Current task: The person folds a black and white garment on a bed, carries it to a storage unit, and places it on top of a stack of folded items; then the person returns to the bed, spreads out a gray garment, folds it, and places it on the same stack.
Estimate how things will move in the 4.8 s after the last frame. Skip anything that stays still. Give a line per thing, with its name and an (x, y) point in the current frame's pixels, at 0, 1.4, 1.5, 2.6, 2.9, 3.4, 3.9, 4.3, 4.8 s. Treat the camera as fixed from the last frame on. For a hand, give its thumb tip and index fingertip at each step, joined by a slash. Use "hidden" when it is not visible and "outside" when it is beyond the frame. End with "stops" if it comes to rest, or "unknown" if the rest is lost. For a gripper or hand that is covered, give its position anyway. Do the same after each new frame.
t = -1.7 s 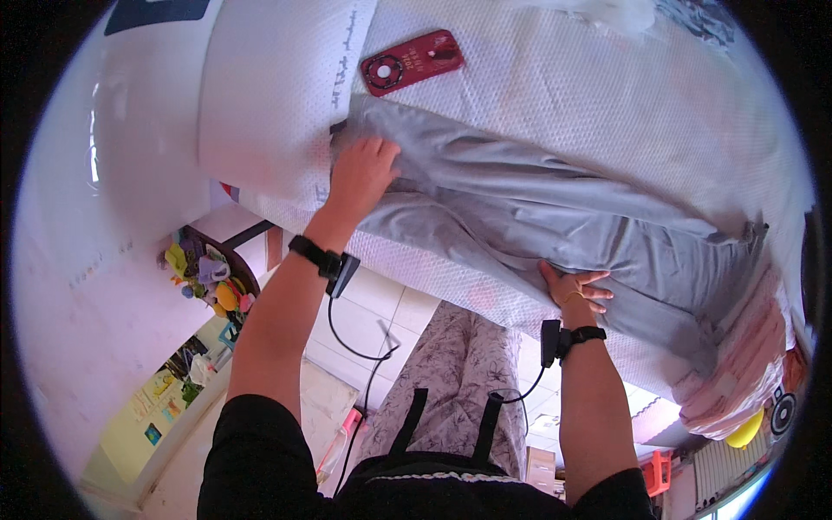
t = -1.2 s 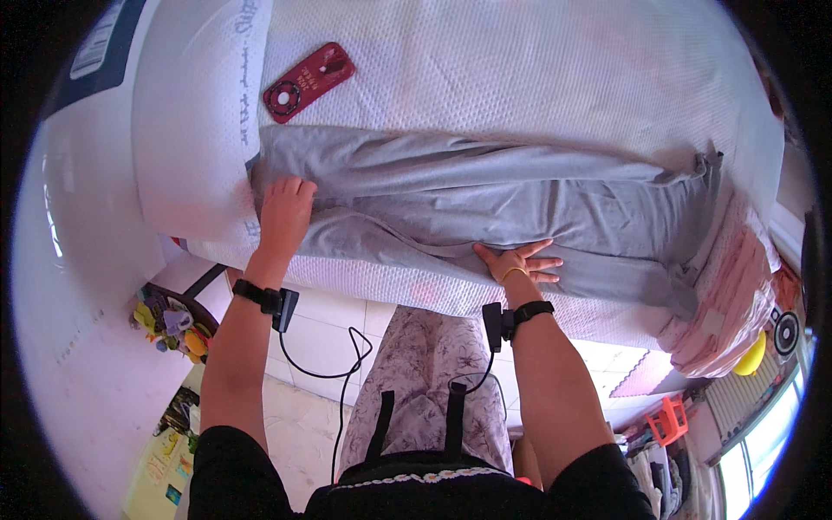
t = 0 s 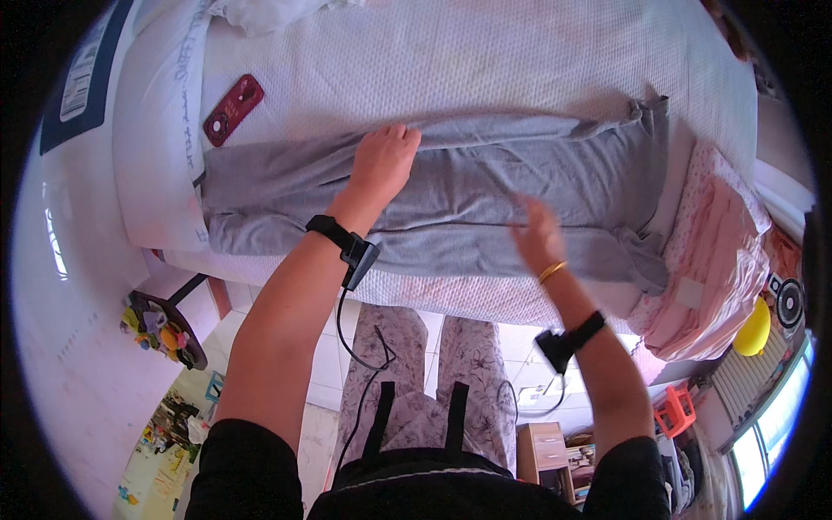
gray garment: (449, 195) (456, 206) (460, 205) (484, 209) (485, 210) (446, 223) (485, 209) (472, 210) (448, 204)
left hand: (409, 146)/(407, 144) (433, 208)/(428, 162) (431, 209)/(426, 162) (417, 208)/(417, 162) (414, 211)/(412, 163) unknown
right hand: (506, 226)/(513, 193) (601, 183)/(599, 159) (616, 174)/(613, 152) (661, 249)/(656, 233) (651, 182)/(655, 164) (687, 193)/(693, 189) (679, 191)/(682, 173) (637, 213)/(641, 184) (567, 236)/(564, 200)

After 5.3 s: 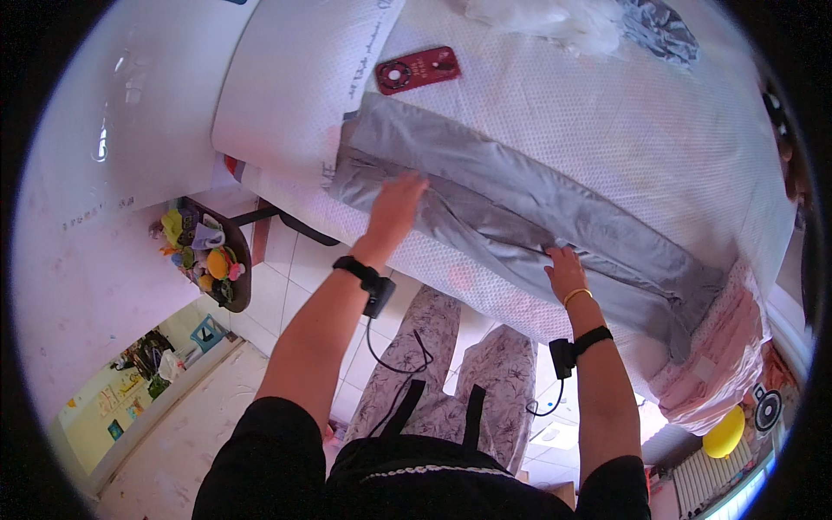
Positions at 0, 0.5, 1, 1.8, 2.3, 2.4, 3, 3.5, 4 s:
gray garment: (520, 218) (518, 211) (509, 200) (496, 200) (511, 209) (522, 216) (610, 257) (646, 274) (667, 308)
left hand: (417, 200)/(432, 182) (365, 187)/(373, 164) (380, 152)/(353, 134) (387, 133)/(373, 129) (364, 127)/(349, 128) (371, 131)/(356, 129) (545, 195)/(532, 179) (647, 257)/(639, 243) (702, 293)/(700, 279)
right hand: (549, 271)/(550, 252) (561, 249)/(566, 248) (508, 246)/(508, 228) (369, 193)/(371, 183) (365, 196)/(368, 182) (371, 202)/(374, 187) (507, 249)/(514, 238) (612, 305)/(614, 293) (672, 346)/(673, 334)

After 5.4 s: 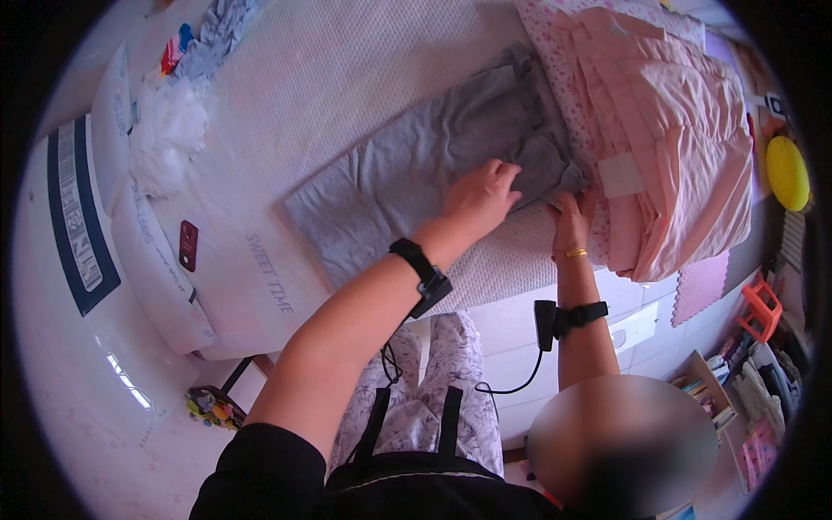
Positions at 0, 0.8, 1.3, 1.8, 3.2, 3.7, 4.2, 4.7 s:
gray garment: (422, 166) (434, 167) (433, 154) (475, 162) (373, 211) (355, 217) stops
left hand: (516, 192)/(515, 169) (537, 171)/(529, 163) (521, 157)/(530, 142) (494, 82)/(499, 55) (311, 176)/(316, 171) (285, 208)/(291, 199) (324, 250)/(322, 246) (370, 245)/(355, 204)
right hand: (562, 186)/(582, 174) (571, 176)/(579, 169) (546, 172)/(567, 172) (541, 172)/(561, 175) (380, 278)/(368, 262) (365, 285)/(346, 263) (386, 263)/(367, 234) (391, 229)/(382, 184)

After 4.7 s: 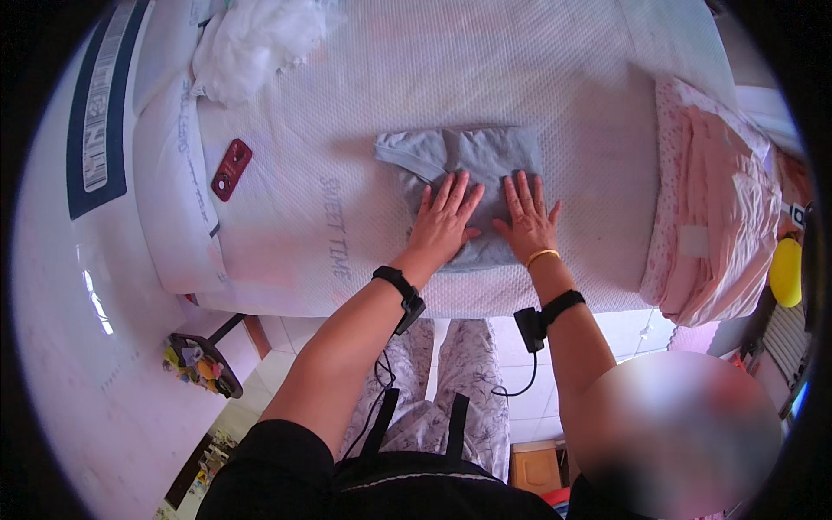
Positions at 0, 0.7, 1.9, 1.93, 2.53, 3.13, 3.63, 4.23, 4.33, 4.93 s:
gray garment: (468, 195) (471, 196) (481, 205) (483, 208) (555, 306) (554, 429) (546, 493) (536, 517) (540, 515) outside
left hand: (475, 232)/(481, 188) (474, 216)/(467, 172) (443, 221)/(443, 178) (445, 223)/(448, 180) (513, 314)/(552, 286) (542, 427)/(582, 427) (544, 494)/(563, 502) (547, 516)/outside (551, 515)/outside outside
right hand: (499, 223)/(508, 178) (513, 137)/(514, 128) (530, 232)/(536, 182) (533, 237)/(539, 186) (578, 351)/(609, 320) (550, 456)/(584, 449) (520, 507)/(546, 511) outside outside outside

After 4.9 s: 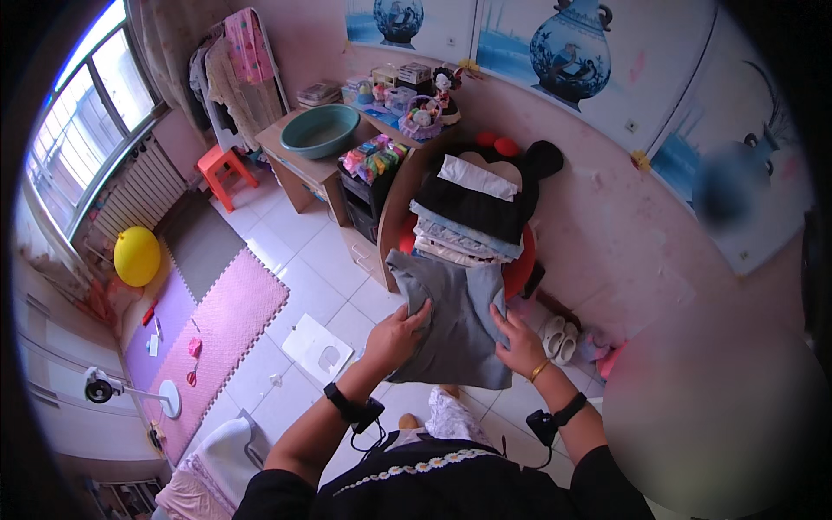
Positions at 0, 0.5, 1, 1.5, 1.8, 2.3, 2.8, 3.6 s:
gray garment: (452, 318) (475, 211) (484, 187) (484, 198) (475, 192) stops
left hand: (418, 335)/(432, 301) (444, 213)/(463, 189) (458, 172)/(475, 155) (459, 197)/(468, 168) (460, 225)/(468, 186) (456, 225)/(462, 189) (424, 240)/(420, 204) (356, 475)/(324, 462)
right hand: (500, 342)/(493, 304) (518, 235)/(515, 197) (518, 204)/(519, 172) (505, 210)/(509, 178) (491, 237)/(489, 194) unknown

